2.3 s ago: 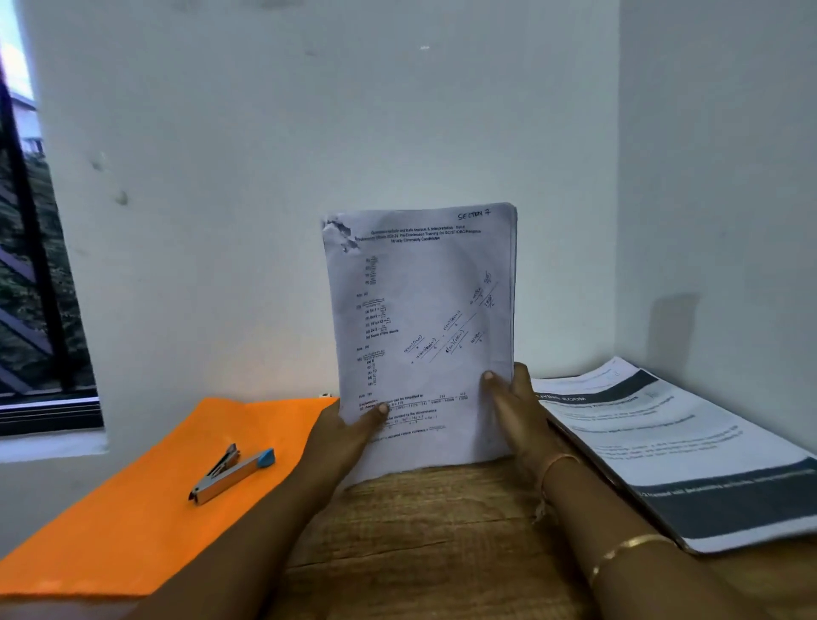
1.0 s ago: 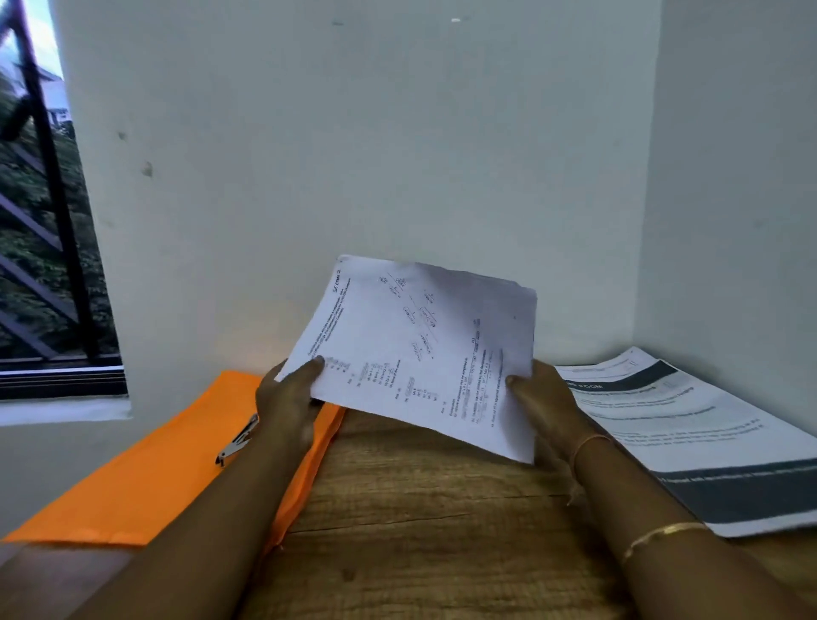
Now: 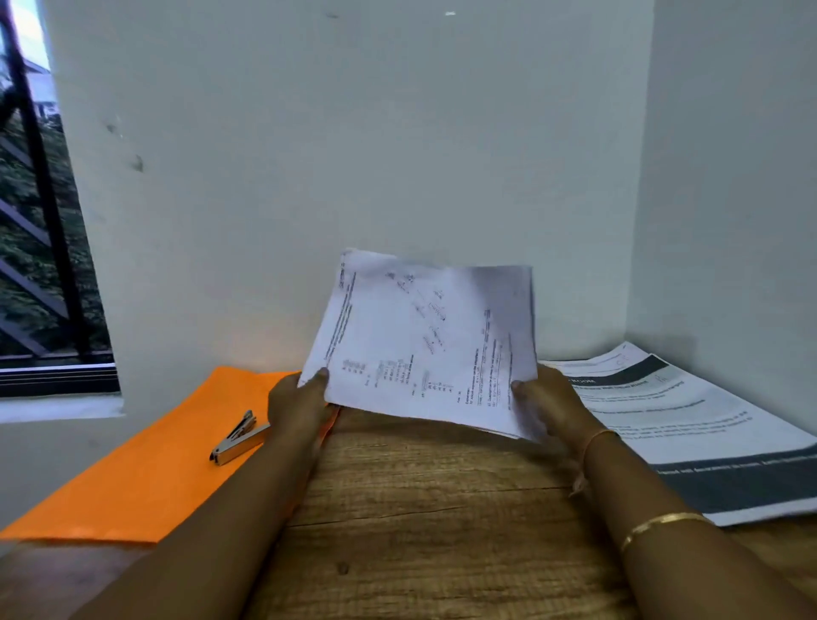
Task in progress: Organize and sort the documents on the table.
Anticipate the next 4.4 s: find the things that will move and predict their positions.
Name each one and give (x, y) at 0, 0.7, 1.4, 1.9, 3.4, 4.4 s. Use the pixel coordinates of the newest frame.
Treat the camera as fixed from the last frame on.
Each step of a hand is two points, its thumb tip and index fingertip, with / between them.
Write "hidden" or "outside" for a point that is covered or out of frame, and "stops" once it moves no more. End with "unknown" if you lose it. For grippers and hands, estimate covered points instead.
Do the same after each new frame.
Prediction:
printed sheet with diagonal handwritten notes: (428, 341) (422, 343) (416, 345) (416, 428) (488, 455) (558, 450)
printed question sheet with number rows: hidden hidden hidden hidden (366, 494) (396, 468)
left hand: (324, 372)/(325, 376) (371, 366)/(362, 350) (357, 372)/(342, 353) (339, 392)/(344, 382) (367, 407)/(355, 399) (353, 392)/(348, 379)
right hand: (517, 387)/(503, 374) (499, 396)/(491, 379) (490, 404)/(477, 379) (532, 371)/(528, 380) (560, 385)/(555, 385) (438, 454)/(456, 407)

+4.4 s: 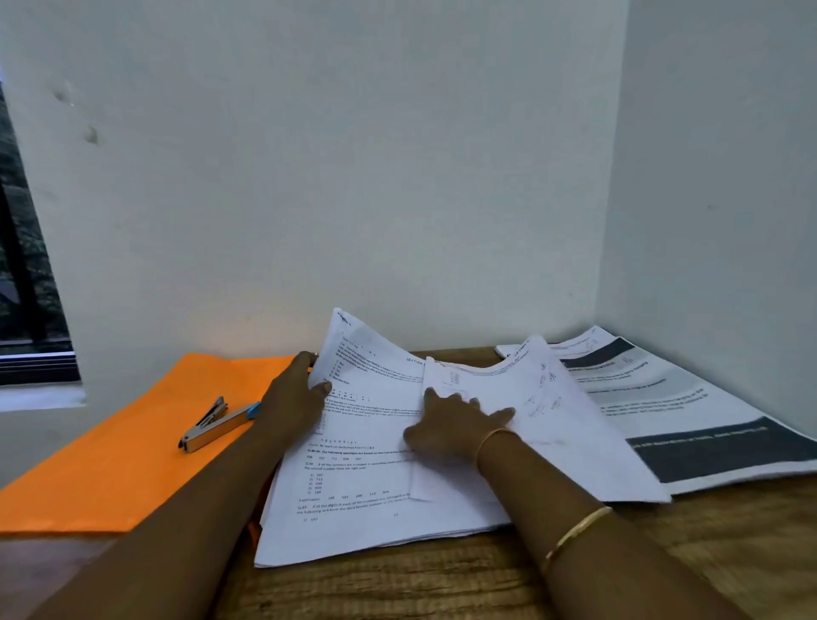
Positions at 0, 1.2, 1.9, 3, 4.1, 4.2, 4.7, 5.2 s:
printed sheet with diagonal handwritten notes: (530, 428) (583, 408) (583, 408) (583, 408) hidden hidden hidden hidden
printed question sheet with number rows: (373, 450) (378, 445) (345, 385) (554, 412) (562, 411) stops
printed solutions sheet with handwritten calculations: hidden hidden (389, 489) (386, 450) (357, 406) (357, 400) (364, 381) (476, 341)
printed sheet with handwritten paragraph: hidden hidden hidden hidden hidden hidden (398, 498) (383, 455)
left hand: (328, 377)/(324, 364) (314, 368)/(307, 389) (245, 345)/(253, 361) (324, 405)/(315, 393) (280, 352)/(284, 343) (281, 346)/(283, 340) (294, 337)/(295, 338) (325, 382)/(306, 373)
right hand: (414, 435)/(432, 390) (446, 390)/(465, 408) (422, 362)/(434, 355) (637, 388)/(619, 376) (449, 366)/(453, 358) (438, 365)/(447, 357) (464, 363)/(462, 358) (567, 352)/(566, 353)

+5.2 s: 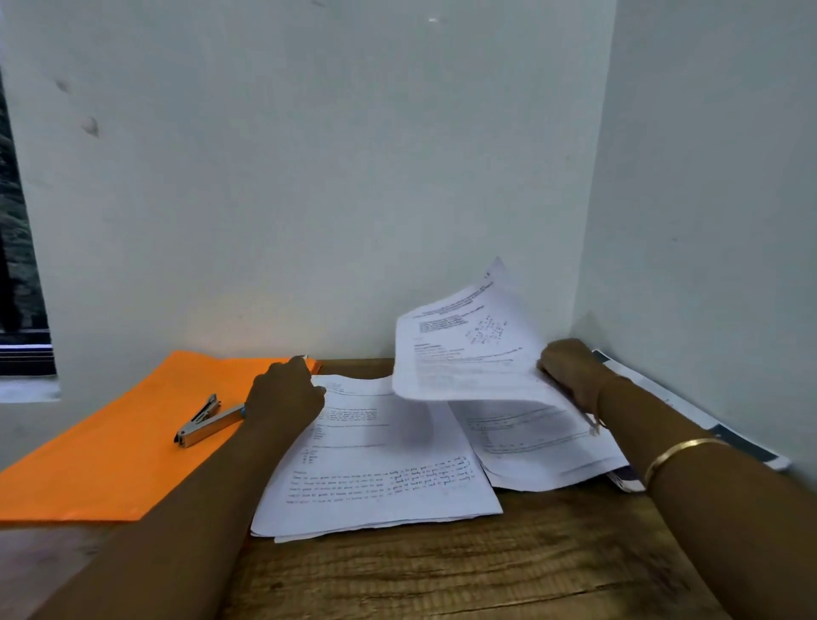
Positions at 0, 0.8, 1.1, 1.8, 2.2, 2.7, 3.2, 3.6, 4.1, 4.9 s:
printed solutions sheet with handwritten calculations: (472, 348) (524, 418) (527, 421) (545, 438) (545, 438) (545, 438) hidden hidden hidden hidden
printed sheet with handwritten paragraph: (377, 454) (372, 445) (373, 443) (381, 372) (383, 369) (511, 374) (528, 410) (525, 417) (545, 439) (545, 439)
printed multiple-choice sheet with bold text: hidden hidden hidden (374, 502) (374, 502) (380, 448) (378, 444) (377, 438) (384, 390) (411, 371)
left hand: (321, 382)/(302, 373) (297, 397)/(289, 379) (298, 387)/(295, 382) (298, 322)/(292, 315) (305, 322)/(298, 313) (338, 387)/(313, 365) (318, 394)/(298, 374) (306, 375)/(300, 380) (294, 335)/(293, 340) (327, 340)/(326, 341)
right hand: (549, 362)/(550, 363) (565, 400)/(563, 375) (568, 397)/(563, 358) (466, 342)/(469, 319) (441, 369)/(432, 365) (569, 338)/(566, 340) (593, 381)/(581, 377) (551, 385)/(564, 338) (465, 349)/(484, 332) (496, 364)/(493, 360)

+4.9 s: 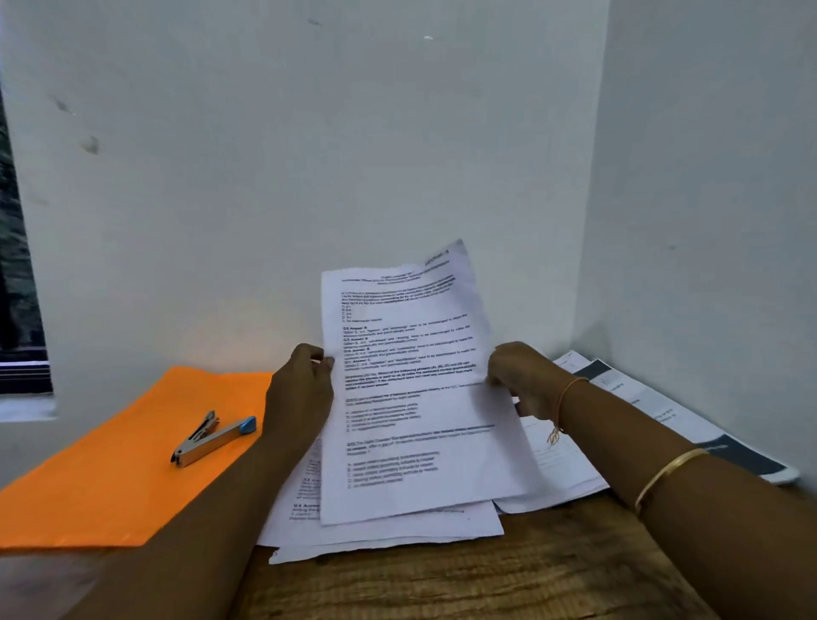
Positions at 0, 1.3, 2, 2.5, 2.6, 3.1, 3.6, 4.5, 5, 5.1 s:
printed multiple-choice sheet with bold text: (411, 386) (528, 429) (571, 418) (571, 418) (571, 418) (571, 418) hidden hidden hidden hidden
printed sheet with dense paragraphs: (300, 499) (379, 452) (385, 423) (388, 406) (393, 393) (505, 390) (544, 426) (531, 452) stops
papers with printed table: hidden hidden (378, 520) (378, 520) (378, 520) (379, 470) (384, 466) (380, 467) (386, 426) (411, 415)
left hand: (326, 354)/(325, 356) (316, 396)/(307, 408) (310, 362)/(308, 367) (306, 363)/(303, 364) (310, 363)/(304, 365) (341, 403)/(327, 405) (348, 433)/(325, 408) (368, 439)/(334, 411) (368, 411)/(346, 386) (374, 407)/(351, 376)
right hand: (496, 376)/(494, 373) (542, 410)/(559, 373) (477, 436)/(487, 404) (453, 395)/(446, 398) (455, 404)/(440, 399) (569, 385)/(568, 394) (593, 376)/(598, 383) (420, 425)/(422, 425) (459, 380)/(459, 375) (481, 368)/(483, 360)

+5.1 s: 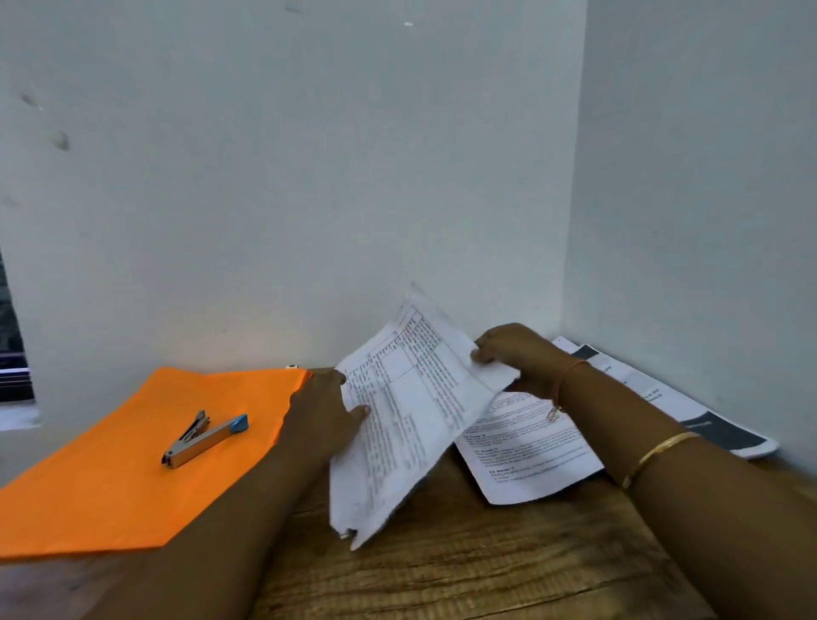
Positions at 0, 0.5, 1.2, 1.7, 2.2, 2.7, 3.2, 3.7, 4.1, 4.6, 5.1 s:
papers with printed table: (406, 407) (551, 416) (507, 395) (426, 311) (416, 307) (427, 316) (429, 278) (418, 322) (432, 315) (383, 316) (418, 347)
left hand: (369, 401)/(343, 371) (460, 416)/(443, 380) (423, 381)/(424, 369) (342, 324)/(329, 282) (343, 335)/(349, 323) (359, 339)/(364, 327) (339, 328)/(341, 315) (339, 348)/(340, 333) (354, 355)/(357, 337) (332, 363)/(328, 351) (308, 360)/(300, 350)
right hand: (474, 358)/(475, 350) (589, 371)/(581, 376) (548, 358)/(549, 358) (481, 310)/(482, 295) (480, 312)/(470, 311) (494, 296)/(478, 316) (486, 299)/(477, 304) (470, 345)/(460, 355) (479, 350)/(468, 348) (432, 361)/(423, 368) (472, 386)/(462, 369)

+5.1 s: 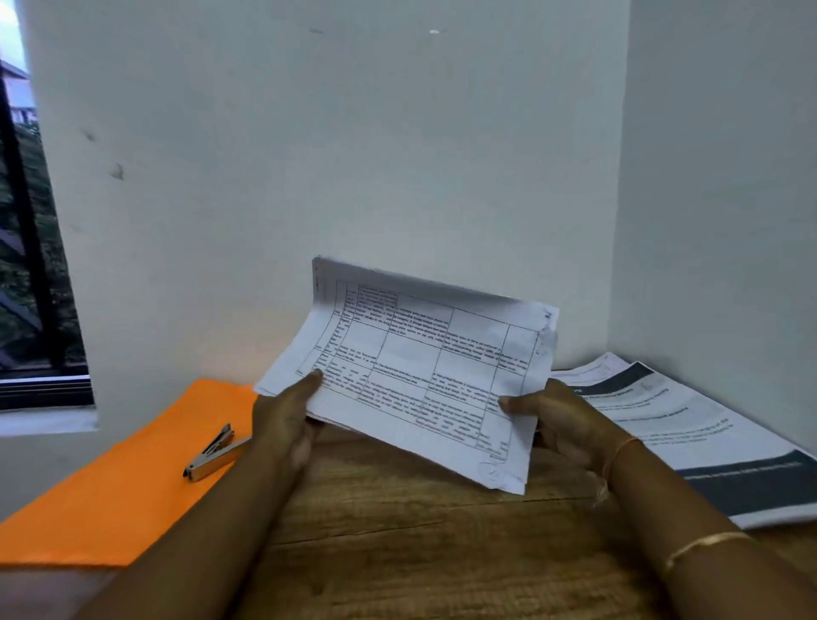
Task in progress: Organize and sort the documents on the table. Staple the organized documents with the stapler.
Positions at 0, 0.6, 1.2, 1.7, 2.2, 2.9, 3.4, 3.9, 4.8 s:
papers with printed table: (419, 368) (426, 361) (428, 322) (423, 360) (437, 384) (412, 376) (428, 393) (436, 395) (442, 401)
left hand: (324, 376)/(317, 365) (352, 411)/(338, 385) (340, 386)/(344, 369) (329, 409)/(330, 395) (339, 403)/(336, 405) (323, 421)/(328, 420) (368, 423)/(372, 414) (373, 412)/(373, 401) (235, 439)/(220, 435)
right hand: (496, 407)/(486, 388) (495, 387)/(487, 375) (507, 374)/(490, 364) (514, 397)/(500, 387) (528, 399)/(522, 389) (530, 367)/(516, 382) (435, 394)/(423, 426) (407, 399)/(399, 411) (383, 412)/(376, 420)

